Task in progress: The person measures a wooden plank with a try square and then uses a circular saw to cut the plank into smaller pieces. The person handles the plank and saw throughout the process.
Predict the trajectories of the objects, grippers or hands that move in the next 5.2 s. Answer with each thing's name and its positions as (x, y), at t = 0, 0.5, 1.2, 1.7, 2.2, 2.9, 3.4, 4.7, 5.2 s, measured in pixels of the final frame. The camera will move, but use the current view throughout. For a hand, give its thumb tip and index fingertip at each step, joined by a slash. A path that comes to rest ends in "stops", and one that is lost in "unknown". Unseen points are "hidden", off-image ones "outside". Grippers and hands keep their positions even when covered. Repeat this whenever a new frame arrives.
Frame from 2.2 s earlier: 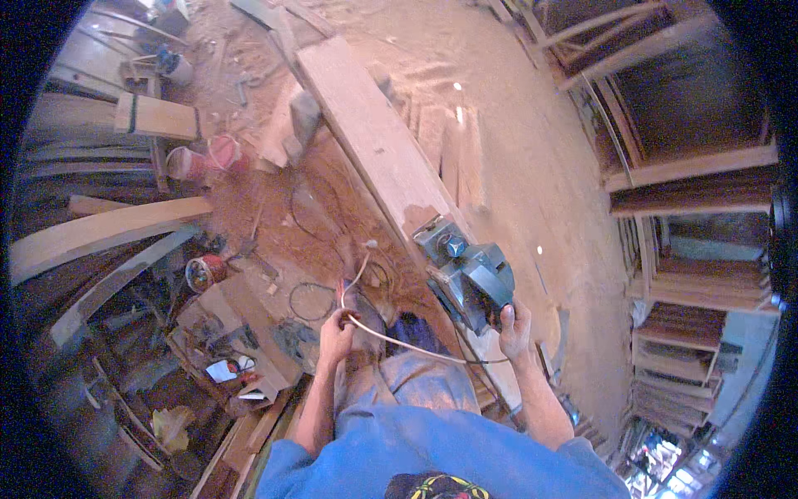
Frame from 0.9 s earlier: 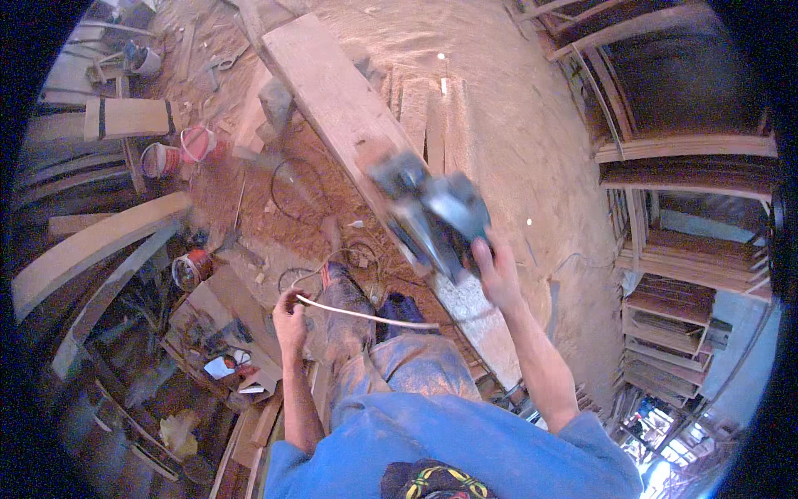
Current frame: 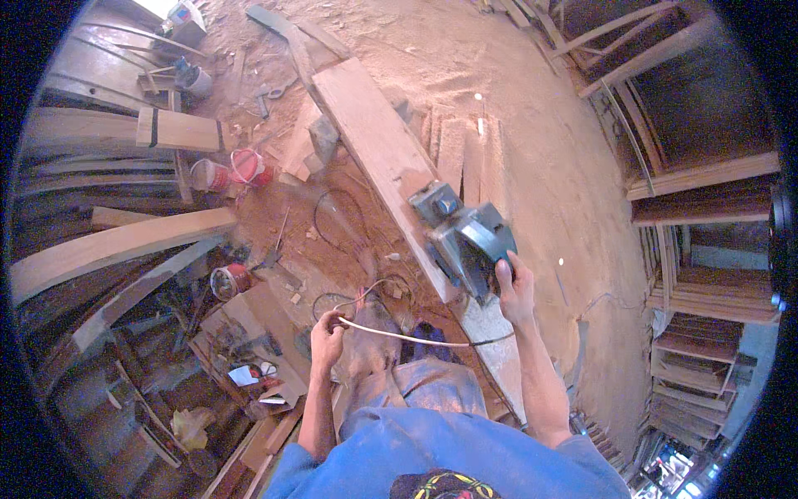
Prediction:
dark teal electric planer: (465, 243) (374, 94) (421, 184) (459, 267) (366, 257) (310, 223) (301, 226) stops
white power cord: (393, 336) (383, 283) (388, 311) (424, 331) (427, 334) (398, 295) (375, 287) (354, 258) (354, 258)
left hand: (337, 328)/(341, 315) (312, 298)/(315, 283) (318, 295)/(320, 286) (363, 325)/(363, 314) (356, 339)/(352, 333) (336, 317)/(334, 311) (322, 292)/(316, 285) (375, 299)/(384, 291) (417, 365)/(424, 348)
right hand: (497, 261)/(494, 255) (397, 83)/(405, 96) (461, 202)/(461, 200) (492, 252)/(486, 267) (382, 278)/(395, 260) (323, 228)/(317, 226) (313, 228)/(310, 228) (336, 275)/(336, 272) (351, 267)/(350, 260)

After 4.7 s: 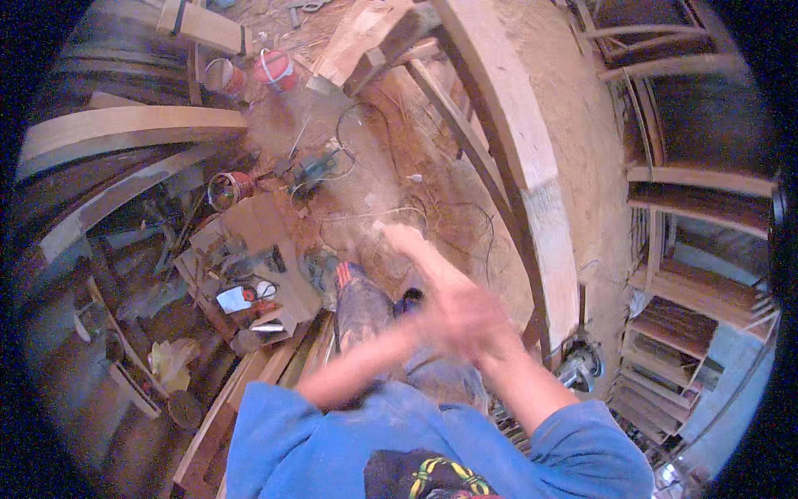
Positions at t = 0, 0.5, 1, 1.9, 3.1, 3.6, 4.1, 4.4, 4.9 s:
left hand: (455, 273)/(464, 262) (514, 347)/(519, 328) (471, 289)/(470, 267) (351, 362)/(341, 344) (346, 335)/(343, 337) (298, 350)/(287, 352) (417, 292)/(420, 278) (447, 280)/(448, 266) (499, 165)/(468, 155)
right hand: (381, 238)/(378, 235) (416, 232)/(411, 223) (427, 302)/(429, 274) (477, 373)/(473, 352) (447, 365)/(448, 363) (467, 385)/(470, 385) (365, 400)/(360, 384) (451, 303)/(449, 287) (576, 383)/(593, 384)

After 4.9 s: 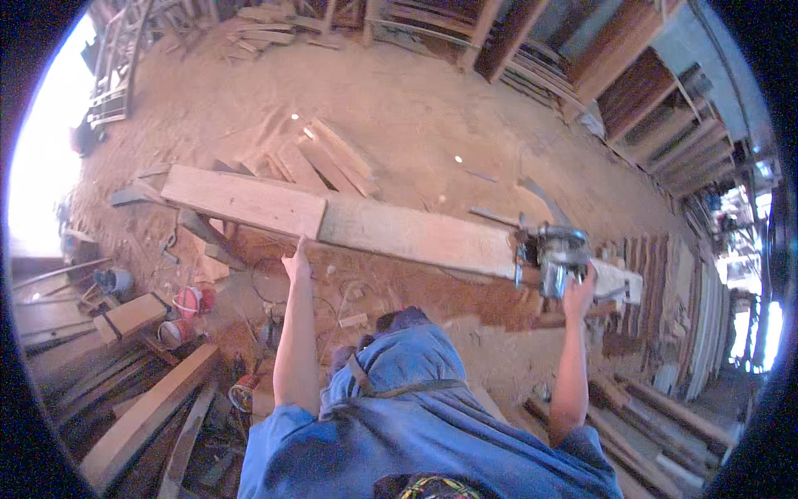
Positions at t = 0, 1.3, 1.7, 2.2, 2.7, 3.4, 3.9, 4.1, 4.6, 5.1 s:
short pale wooden plank: (244, 200) (223, 182) (203, 182) (215, 183) stops
silver circular saw: (556, 256) (560, 254) (493, 216) (366, 219) (353, 230) (341, 233) (337, 231) (335, 231) (328, 233) (325, 233)
left hand: (308, 236)/(298, 247) (298, 192)/(269, 207) (257, 185)/(239, 202) (277, 223)/(275, 226) (287, 222)/(289, 232) (281, 226)/(284, 235) (278, 225)/(283, 235) (276, 224)/(279, 233) (268, 226)/(271, 235) (265, 224)/(267, 232)
right hand: (573, 279)/(590, 261) (570, 251)/(565, 242) (507, 227)/(517, 200) (372, 233)/(381, 209) (348, 254)/(354, 239) (338, 250)/(346, 241) (337, 252)/(344, 241) (337, 253)/(345, 242) (327, 256)/(337, 243) (322, 252)/(329, 242)

